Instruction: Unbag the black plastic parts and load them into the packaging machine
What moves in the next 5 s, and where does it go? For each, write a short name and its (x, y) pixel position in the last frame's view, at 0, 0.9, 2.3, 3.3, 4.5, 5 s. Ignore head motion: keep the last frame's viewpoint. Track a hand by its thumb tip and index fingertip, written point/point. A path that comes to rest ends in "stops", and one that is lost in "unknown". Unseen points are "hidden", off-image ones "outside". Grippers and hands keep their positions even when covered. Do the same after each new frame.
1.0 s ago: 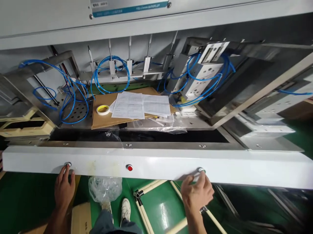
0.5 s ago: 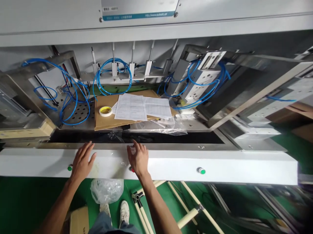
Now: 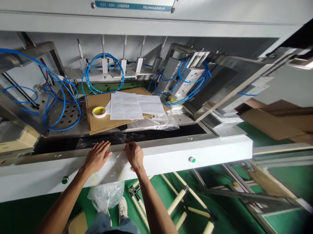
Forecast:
large clear plastic bag: (108, 182) (107, 181) (108, 180) (109, 179) (104, 182) (102, 185)
left hand: (109, 151)/(110, 143) (110, 153)/(111, 143) (108, 159)/(110, 144) (121, 142)/(116, 145) (93, 148)/(92, 141) (86, 152)/(86, 142)
right hand: (128, 144)/(126, 145) (125, 136)/(125, 139) (124, 152)/(124, 155) (121, 160)/(122, 160) (120, 157)/(121, 149) (114, 164)/(116, 151)

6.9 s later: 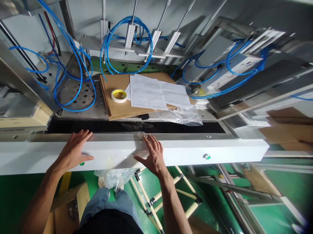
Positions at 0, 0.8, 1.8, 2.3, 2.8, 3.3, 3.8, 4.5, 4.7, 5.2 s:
long black plastic part: hidden hidden hidden (67, 218) outside (105, 230) (116, 228) (118, 219) (119, 216) (126, 218)
small clear plastic bag: hidden hidden hidden (67, 218) outside (104, 229) (114, 227) (116, 219) (118, 218) (125, 218)
left hand: (90, 152)/(91, 133) (71, 187)/(71, 178) unknown
right hand: (136, 153)/(143, 135) (118, 183)/(115, 183) unknown

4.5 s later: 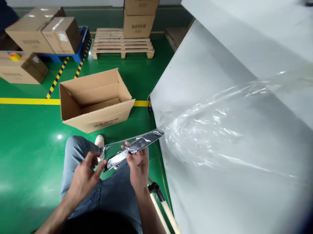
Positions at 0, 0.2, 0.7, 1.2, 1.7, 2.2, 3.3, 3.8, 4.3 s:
long black plastic part: (132, 149) (133, 151) (131, 166) (115, 170) (118, 185) (118, 189) (125, 165) (128, 159) (123, 162)
small clear plastic bag: (130, 147) (130, 149) (132, 163) (116, 166) (115, 178) (111, 178) (118, 163) (126, 153) (121, 150)
left hand: (103, 158)/(98, 157) (102, 158)/(100, 163) (95, 169)/(96, 161) (116, 142)/(117, 147) (107, 138)/(107, 148) (108, 131)/(107, 141) (101, 157)/(107, 149) (95, 175)/(114, 172) (114, 173)/(115, 170)
right hand: (127, 152)/(132, 141) (130, 153)/(133, 143) (135, 164)/(133, 150) (112, 177)/(116, 158) (119, 184)/(114, 167) (118, 194)/(111, 172) (126, 159)/(122, 151) (136, 154)/(125, 146) unknown

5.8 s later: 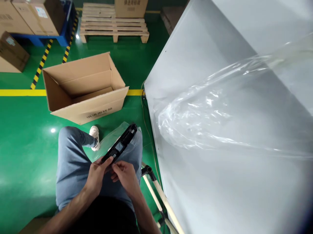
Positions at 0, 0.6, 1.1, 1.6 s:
long black plastic part: (116, 149) (114, 144) (107, 135) (72, 114)
small clear plastic bag: (115, 144) (113, 142) (92, 134) (71, 93)
left hand: (113, 157)/(112, 158) (109, 151)/(108, 153) (101, 144)/(101, 144) (74, 117)/(69, 121)
right hand: (110, 161)/(111, 169) (111, 159)/(112, 166) (105, 156)/(102, 158) (114, 147)/(114, 150)

